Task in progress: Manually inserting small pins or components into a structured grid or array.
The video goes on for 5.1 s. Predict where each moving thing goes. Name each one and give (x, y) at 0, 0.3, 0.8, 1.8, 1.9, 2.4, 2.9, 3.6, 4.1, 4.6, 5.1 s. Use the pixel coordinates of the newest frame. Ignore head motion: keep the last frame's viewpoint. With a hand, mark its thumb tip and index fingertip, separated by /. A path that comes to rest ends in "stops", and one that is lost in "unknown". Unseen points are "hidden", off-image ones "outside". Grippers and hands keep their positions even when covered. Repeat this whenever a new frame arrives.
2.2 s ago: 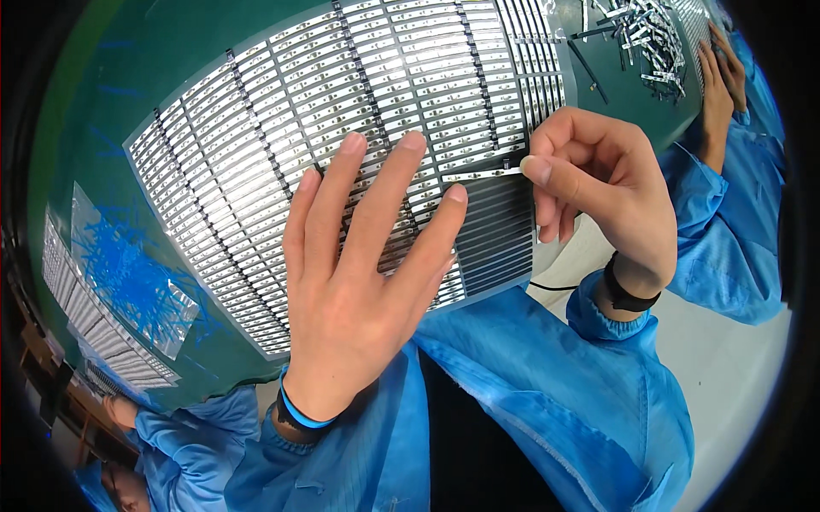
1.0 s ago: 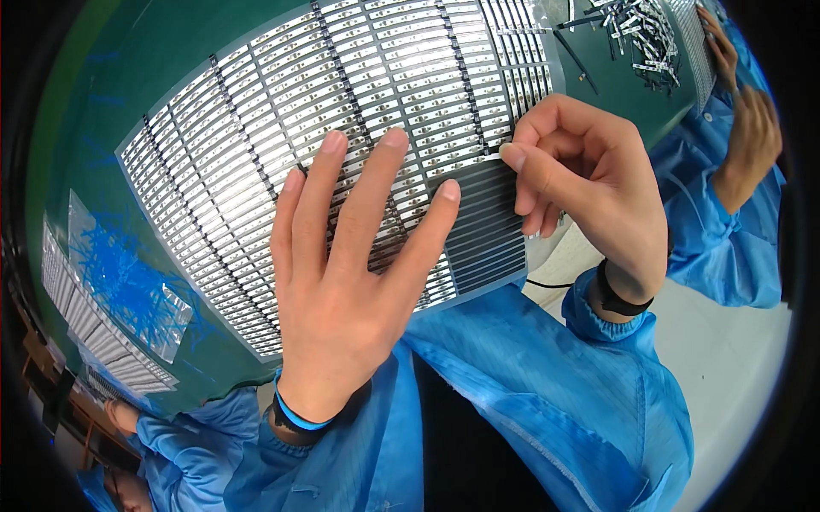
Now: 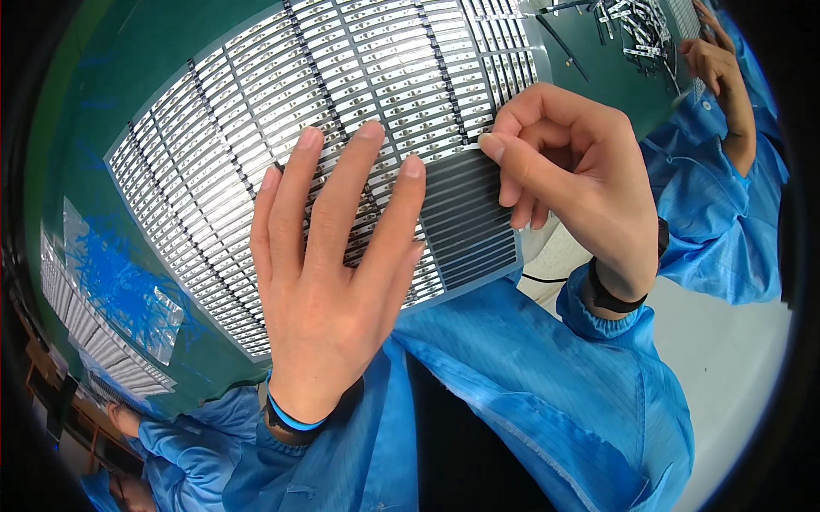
thin white LED strip with black back: (559, 42) (559, 42) (559, 42) (557, 47) (551, 46) (450, 201) (448, 244) (431, 257) (442, 277) (459, 263) (495, 188)
blue backing film: hidden hidden hidden hidden hidden hidden hidden hidden (495, 330) (228, 319) (110, 289)
left hand: (388, 245)/(412, 173) (399, 238)/(425, 168) (418, 230)/(453, 159) (406, 229)/(400, 176) (402, 229)/(396, 178) (407, 244)/(428, 163) (397, 274)/(397, 249) (376, 277)/(378, 258) (421, 338)/(432, 320) (385, 297)/(379, 272) (111, 321)/(108, 302)
right hand: (492, 139)/(497, 150) (491, 142)/(497, 151) (578, 97)/(546, 85) (587, 94)/(598, 93) (583, 95)/(594, 94) (505, 227)/(510, 214) (484, 243)/(487, 232) (475, 258)/(473, 251) (458, 280)/(454, 270) (503, 267)/(505, 251) (558, 198)/(552, 195)

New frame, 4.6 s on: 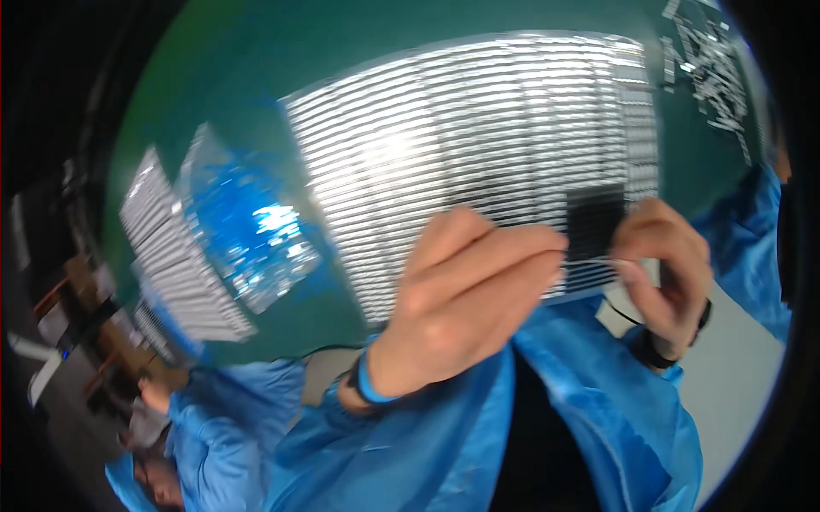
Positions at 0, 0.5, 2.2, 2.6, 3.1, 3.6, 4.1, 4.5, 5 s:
thin white LED strip with black back: (587, 262) (619, 209) (598, 192) (594, 190) (593, 190) (595, 185) (593, 183) (585, 185) (585, 185)
blue backing film: (399, 269) (235, 222) hidden hidden hidden hidden hidden hidden hidden
left hand: (531, 279)/(537, 255) (226, 252)/(227, 234) (523, 257)/(553, 204) (522, 258)/(553, 210) (524, 260)/(554, 210) (530, 254)/(560, 197) (534, 250)/(564, 194) (570, 241)/(593, 189) (580, 239)/(599, 184)
right hand: (618, 270)/(622, 257) (661, 222)/(656, 221) (638, 186)/(635, 195) (637, 181)/(632, 195) (636, 181)/(631, 192) (633, 178)/(629, 190) (623, 180)/(623, 187) (626, 173)/(628, 192) (700, 121)/(702, 139)

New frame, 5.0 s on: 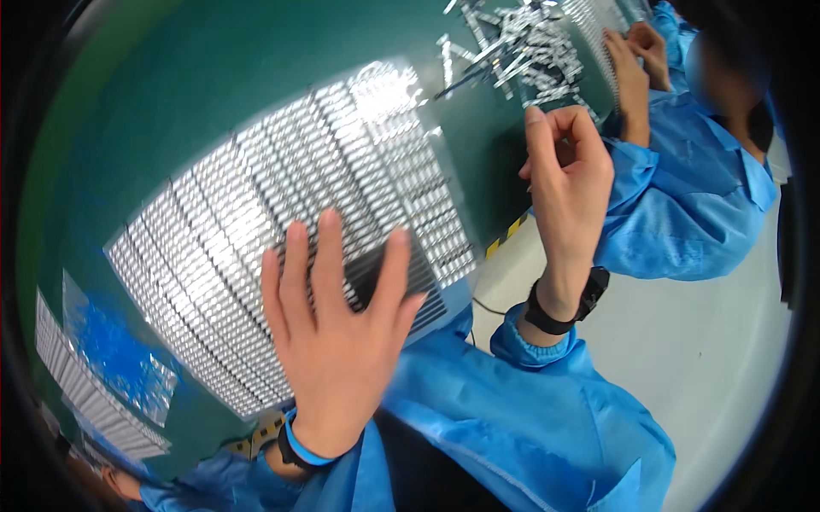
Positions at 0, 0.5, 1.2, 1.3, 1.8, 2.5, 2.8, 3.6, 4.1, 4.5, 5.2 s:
thin white LED strip with black back: hidden hidden (493, 90) (489, 96) (436, 176) (328, 344) (321, 399) (347, 362) (333, 336) (322, 342) (352, 328)
left hand: (404, 295)/(402, 239) (370, 305)/(366, 265) (362, 305)/(362, 262) (357, 303)/(357, 259) (353, 302)/(353, 255) (314, 357)/(302, 332) (351, 427)/(338, 413) (328, 374)/(326, 357) (311, 349)/(310, 339) (295, 345)/(297, 326) (315, 356)/(306, 335)
right hand: (531, 117)/(539, 135) (543, 106)/(549, 111) (497, 111)/(506, 118) (497, 114)/(505, 120) (525, 147)/(535, 145) (340, 337)/(324, 332) (338, 416)/(337, 421) (377, 358)/(366, 354) (367, 339)/(358, 332) (365, 345)/(356, 344) (392, 332)/(385, 306)

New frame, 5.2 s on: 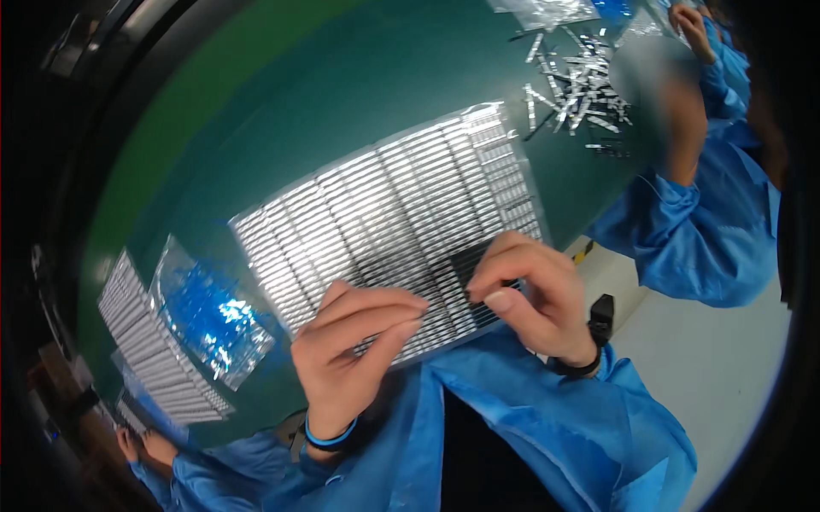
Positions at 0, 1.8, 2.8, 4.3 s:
thin white LED strip with black back: (448, 298) (470, 255) (474, 258) (479, 259)
left hand: (413, 325)/(410, 306) (430, 318)/(444, 278) (436, 312)/(450, 269) (474, 301)/(469, 254)
right hand: (476, 302)/(473, 283) (503, 237)/(503, 245) (502, 242)/(500, 246) (514, 247)/(508, 237)

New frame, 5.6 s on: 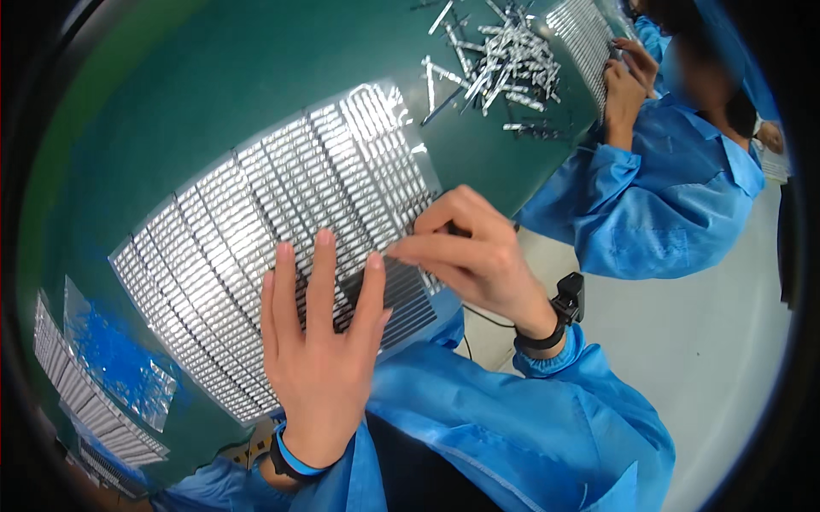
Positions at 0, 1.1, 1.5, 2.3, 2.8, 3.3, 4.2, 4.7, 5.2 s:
thin white LED strip with black back: (441, 106) (453, 121) (377, 279) (343, 345) (331, 346) (335, 355) (426, 287) (427, 265) (396, 308)
blue backing film: hidden hidden hidden hidden hidden (377, 384) (126, 366) hidden hidden
left hand: (372, 317)/(374, 263) (384, 359)/(359, 289) (382, 375)/(380, 316) (340, 374)/(335, 367) (316, 365)/(316, 355) (345, 402)/(342, 389) (139, 389)/(126, 374) (102, 384)/(76, 364) (137, 427)/(117, 392)
right hand: (418, 259)/(403, 245) (454, 138)/(458, 133) (434, 295)/(431, 280) (362, 330)/(352, 323) (364, 327)/(359, 327) (348, 352)/(343, 349) (471, 271)/(471, 264) (463, 243)/(473, 247) (431, 291)/(440, 284)

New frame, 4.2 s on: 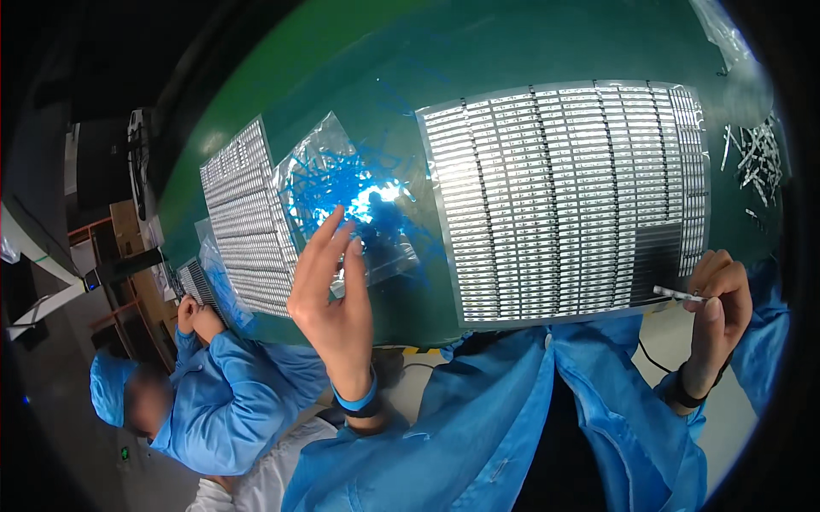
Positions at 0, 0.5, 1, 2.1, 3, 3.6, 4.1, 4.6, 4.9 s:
thin white LED strip with black back: (680, 294) (682, 279) (662, 299) (671, 238) (648, 234) (648, 231) (648, 231) (651, 231) (642, 234)
left hand: (352, 248)/(347, 228) (312, 224)/(280, 193) (369, 286)/(362, 241) (587, 290)/(610, 245) unknown
right hand: (711, 301)/(705, 297) (710, 277)/(707, 285) (685, 299)/(690, 298) (696, 246)/(697, 247) (676, 226)/(674, 235) (676, 221)/(675, 232) (673, 225)/(671, 231) (687, 227)/(678, 226) (675, 275)/(685, 241)

